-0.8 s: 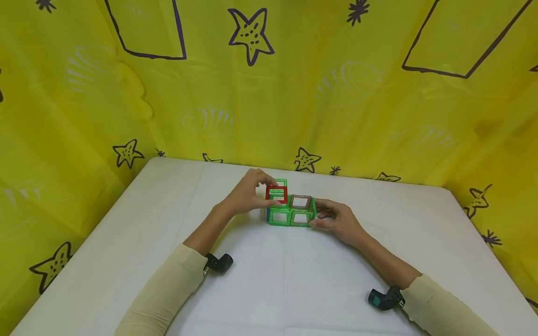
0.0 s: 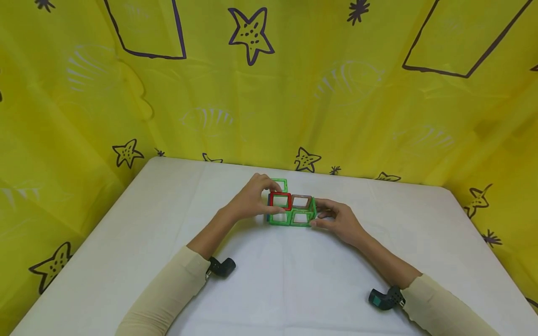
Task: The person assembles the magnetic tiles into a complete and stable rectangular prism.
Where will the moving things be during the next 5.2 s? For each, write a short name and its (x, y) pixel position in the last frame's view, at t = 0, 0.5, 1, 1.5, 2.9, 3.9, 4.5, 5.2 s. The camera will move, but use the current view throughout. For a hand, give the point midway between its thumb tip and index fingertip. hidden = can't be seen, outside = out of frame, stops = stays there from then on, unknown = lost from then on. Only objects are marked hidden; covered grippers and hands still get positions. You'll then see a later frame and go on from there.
green square magnetic tile: (278, 186) (278, 186) (278, 186) (278, 186) (278, 186) (280, 185) (286, 180) (296, 184)
left hand: (286, 203) (285, 203) (286, 196) (274, 180) (276, 185) (277, 185) (283, 181) (293, 185)

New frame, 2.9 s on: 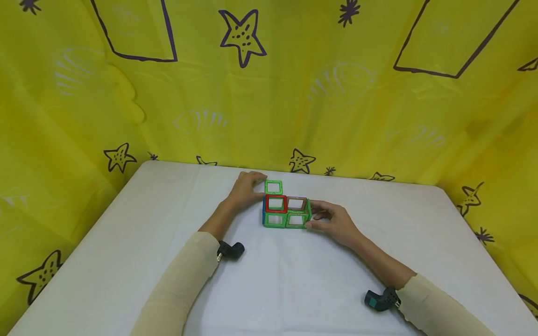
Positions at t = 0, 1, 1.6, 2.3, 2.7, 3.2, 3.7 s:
green square magnetic tile: (273, 188) (275, 187) (280, 182) (290, 186) (297, 192) (300, 202) (299, 205)
left hand: (271, 186) (272, 186) (278, 183) (287, 187) (294, 194) (297, 202) (297, 206)

